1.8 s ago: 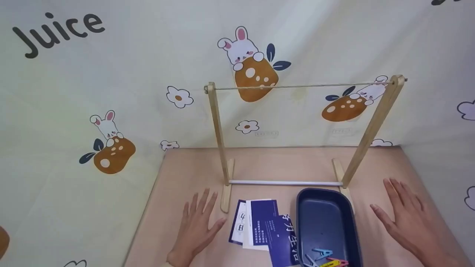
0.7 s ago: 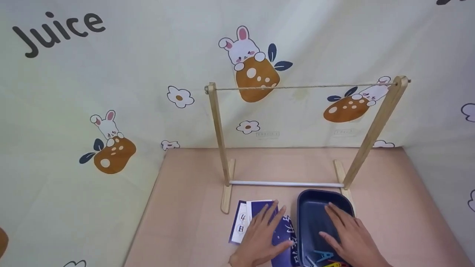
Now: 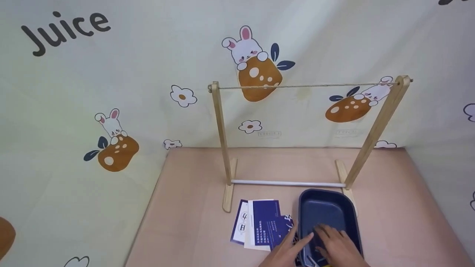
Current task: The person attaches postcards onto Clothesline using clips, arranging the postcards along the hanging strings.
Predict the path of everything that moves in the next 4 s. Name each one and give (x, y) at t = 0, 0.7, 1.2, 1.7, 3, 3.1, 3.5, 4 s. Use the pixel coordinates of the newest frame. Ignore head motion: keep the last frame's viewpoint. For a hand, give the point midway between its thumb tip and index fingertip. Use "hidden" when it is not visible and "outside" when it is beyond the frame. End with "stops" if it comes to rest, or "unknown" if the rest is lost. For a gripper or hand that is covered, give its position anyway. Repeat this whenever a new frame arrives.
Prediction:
navy postcard with large white characters: (281, 234) (281, 234) (281, 234) (281, 234) (283, 240) (283, 241) (279, 240) (267, 224)
light blue clip: hidden hidden hidden hidden (315, 241) (316, 239) (312, 236) (307, 229)
left hand: (308, 254) (308, 257) (307, 259) (304, 252) (269, 233) (269, 233) (264, 228) (255, 218)
right hand: (312, 240) (315, 251) (314, 253) (314, 248) (303, 235) (304, 234) (305, 236) (302, 231)

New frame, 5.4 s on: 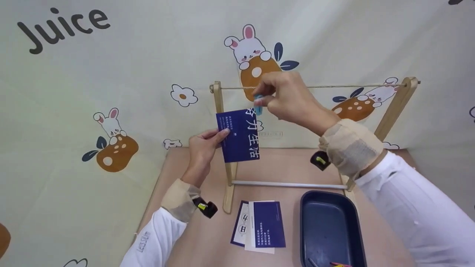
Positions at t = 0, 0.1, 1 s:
navy postcard with large white characters: (239, 136) (239, 132) (241, 116)
light blue clip: (258, 108) (253, 97) (247, 74)
left hand: (224, 132) (224, 128) (225, 112)

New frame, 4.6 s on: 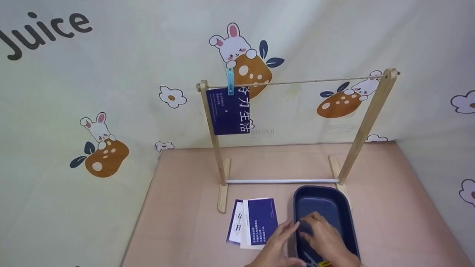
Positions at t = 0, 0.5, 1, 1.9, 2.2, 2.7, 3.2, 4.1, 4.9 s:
gray clip: (310, 260) (310, 260) (308, 258) (307, 256) (304, 254) (304, 250) (303, 248) (303, 234) (296, 226)
right hand: (297, 230) (300, 246) (301, 250) (306, 259) (304, 259) (301, 254) (303, 253) (298, 238) (292, 225)

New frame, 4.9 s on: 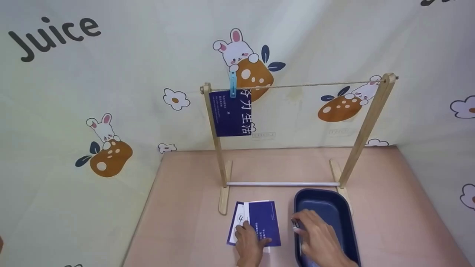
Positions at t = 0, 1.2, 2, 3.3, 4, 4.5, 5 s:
navy postcard with small white text: (264, 223) (272, 225) (264, 213) (256, 180) (249, 134) (254, 132) (254, 126)
gray clip: (295, 225) (295, 224) (294, 222) (286, 167) (277, 127) (272, 111) (269, 100)
left hand: (255, 234) (262, 241) (258, 228) (248, 193) (240, 151) (244, 149) (244, 143)
right hand: (292, 227) (289, 224) (289, 222) (284, 164) (276, 125) (271, 108) (270, 97)

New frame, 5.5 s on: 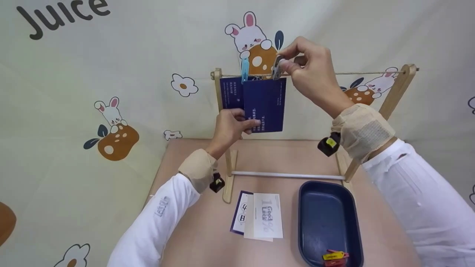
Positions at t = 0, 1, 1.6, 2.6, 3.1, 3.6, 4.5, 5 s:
left hand: (253, 124) (254, 120) (254, 118) (247, 124) (264, 145) (286, 168) (299, 217) (305, 231)
right hand: (278, 61) (272, 54) (271, 61) (287, 72) (296, 104) (304, 143) (307, 201) (311, 229)

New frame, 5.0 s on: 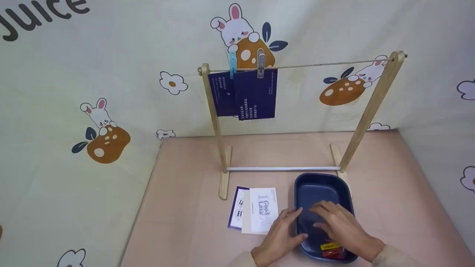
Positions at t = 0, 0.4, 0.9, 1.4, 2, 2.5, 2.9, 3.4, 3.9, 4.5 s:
yellow clip: (330, 245) (330, 245) (328, 246) (328, 245) (329, 237) (324, 233) (324, 230) (326, 226) (324, 230) (324, 219)
left hand: (302, 223) (302, 227) (301, 230) (300, 231) (300, 231) (300, 231) (300, 231) (300, 231) (294, 229) (269, 221)
right hand: (308, 221) (313, 235) (318, 248) (320, 252) (322, 243) (313, 237) (316, 230) (319, 232) (312, 226) (315, 223)

